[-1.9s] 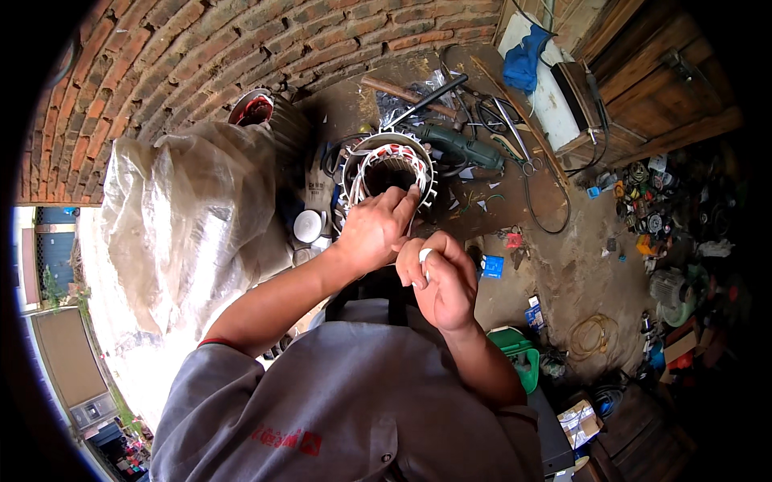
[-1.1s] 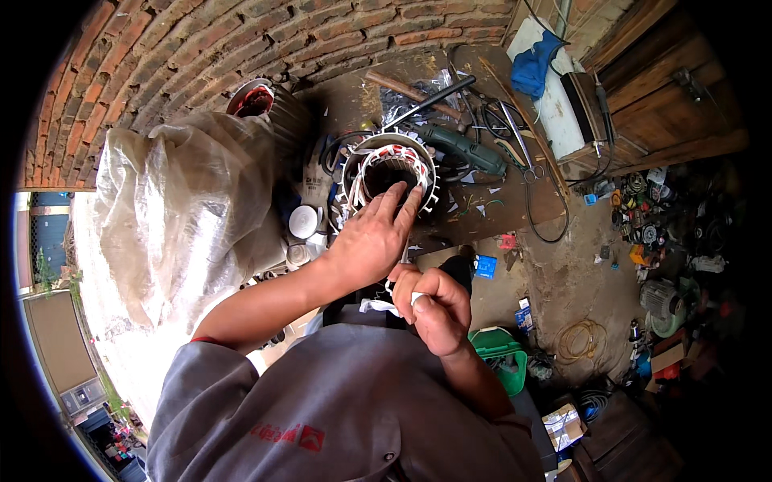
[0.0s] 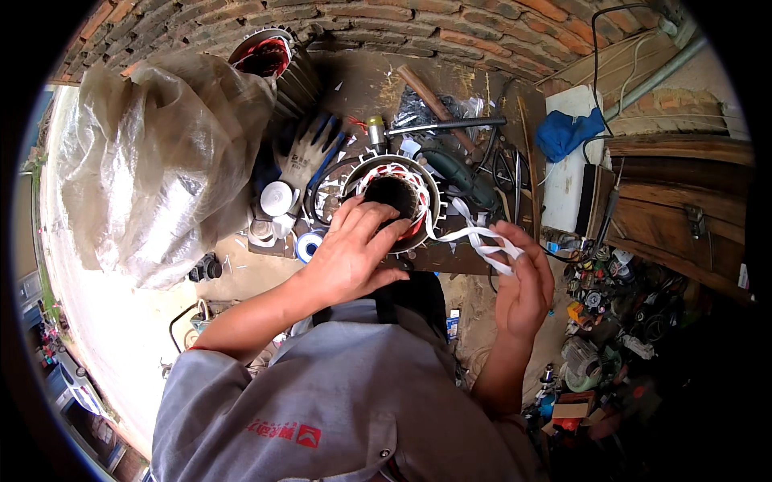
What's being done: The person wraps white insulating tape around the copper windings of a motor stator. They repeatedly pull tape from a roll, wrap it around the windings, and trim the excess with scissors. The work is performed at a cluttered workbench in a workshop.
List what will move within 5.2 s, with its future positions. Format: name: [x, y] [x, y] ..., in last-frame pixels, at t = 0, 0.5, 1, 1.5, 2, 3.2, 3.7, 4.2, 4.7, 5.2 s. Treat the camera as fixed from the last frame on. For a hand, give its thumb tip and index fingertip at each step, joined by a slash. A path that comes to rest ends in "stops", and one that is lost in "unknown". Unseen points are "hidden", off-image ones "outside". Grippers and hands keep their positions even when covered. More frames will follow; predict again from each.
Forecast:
white insulating tape strip: [476, 235] [461, 280] [535, 308] [477, 247] [463, 291] [456, 207] [448, 209] [466, 244] [469, 211] [467, 215]
left hand: [404, 271]/[407, 229] [449, 248]/[470, 255] [461, 377]/[459, 368] [334, 343]/[338, 344] [438, 321]/[437, 305] [391, 300]/[383, 286] [397, 301]/[393, 292] [455, 271]/[462, 259] [450, 279]/[446, 279] [452, 274]/[453, 267]
right hand: [523, 254]/[504, 245] [513, 314]/[517, 310] [609, 211]/[600, 217] [588, 144]/[579, 140] [460, 319]/[445, 287] [463, 185]/[464, 196] [454, 201]/[459, 207] [480, 256]/[467, 247] [491, 256]/[494, 241] [503, 226]/[509, 224]

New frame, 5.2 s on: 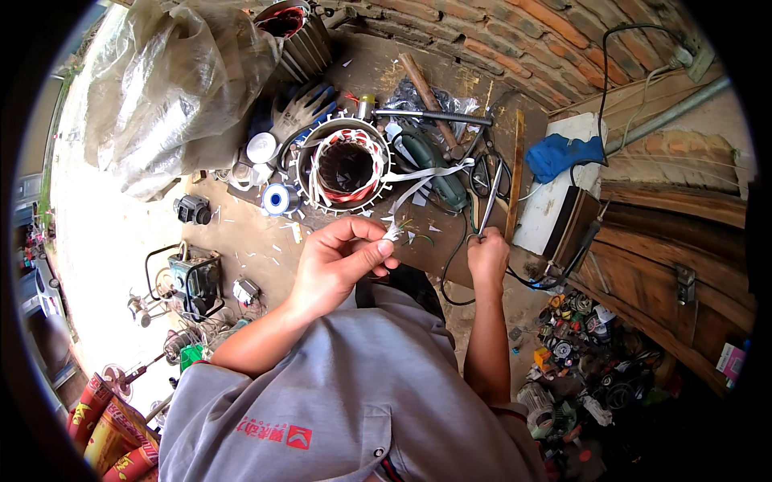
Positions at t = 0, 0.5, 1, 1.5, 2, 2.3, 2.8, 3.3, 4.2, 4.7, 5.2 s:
white insulating tape strip: [413, 190] [415, 186] [411, 186] [410, 186] [411, 187] [411, 187] [420, 187] [442, 183] [402, 202] [435, 181] [442, 214]
long silver scissors: [491, 202] [451, 304] [444, 312] [444, 317] [441, 320] [431, 322] [469, 279] [473, 236] [474, 244] stops
left hand: [382, 245]/[385, 239] [381, 240]/[375, 237] [396, 255]/[397, 229] [406, 275]/[417, 257] [398, 290]/[398, 283] [391, 299]/[394, 290] [422, 276]/[420, 277] [420, 249]/[420, 202] [337, 258]/[341, 252] [354, 258]/[360, 245] [399, 274]/[402, 270]
right hand: [476, 237]/[482, 237] [464, 378]/[464, 350] [461, 388]/[454, 358] [467, 387]/[454, 362] [491, 385]/[453, 364] [478, 388]/[438, 363] [471, 357]/[447, 324] [454, 265]/[464, 266] [580, 192]/[563, 181] [368, 289]/[366, 267] [552, 256]/[578, 235]

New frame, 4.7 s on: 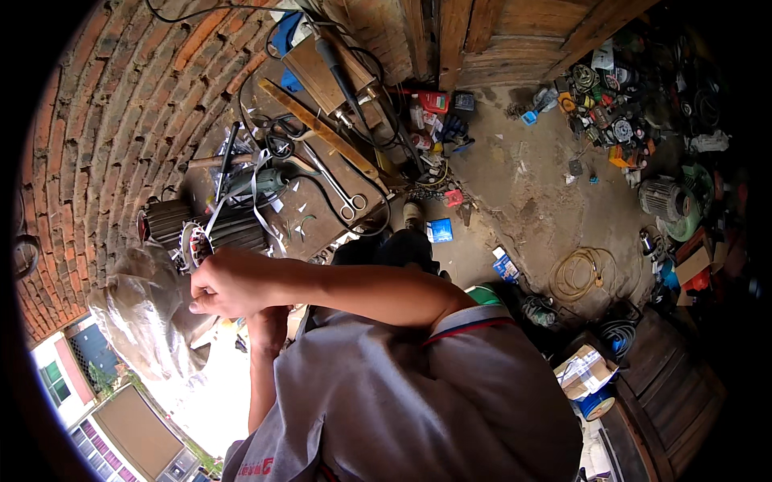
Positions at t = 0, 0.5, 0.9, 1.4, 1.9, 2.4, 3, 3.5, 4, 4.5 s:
white insulating tape strip: [256, 193] [259, 208] [263, 220] [261, 216] [259, 218] [235, 230] [257, 213] [228, 233] [210, 222] [219, 233]
left hand: [269, 290]/[272, 276] [290, 269]/[297, 263] [297, 275]/[305, 268] [296, 273]/[305, 268] [298, 268]/[305, 260] [270, 302]/[253, 279] [283, 292]/[286, 277] [238, 286]/[245, 287] [245, 293]/[252, 292] [233, 302]/[240, 300]
right hand: [199, 308]/[203, 297] [383, 99]/[365, 60] [392, 86]/[376, 54] [393, 86]/[376, 56] [395, 87]/[379, 55] [324, 251]/[328, 253] [301, 263]/[306, 260] [244, 269]/[239, 262] [207, 225]/[213, 220] [222, 242]/[222, 235]

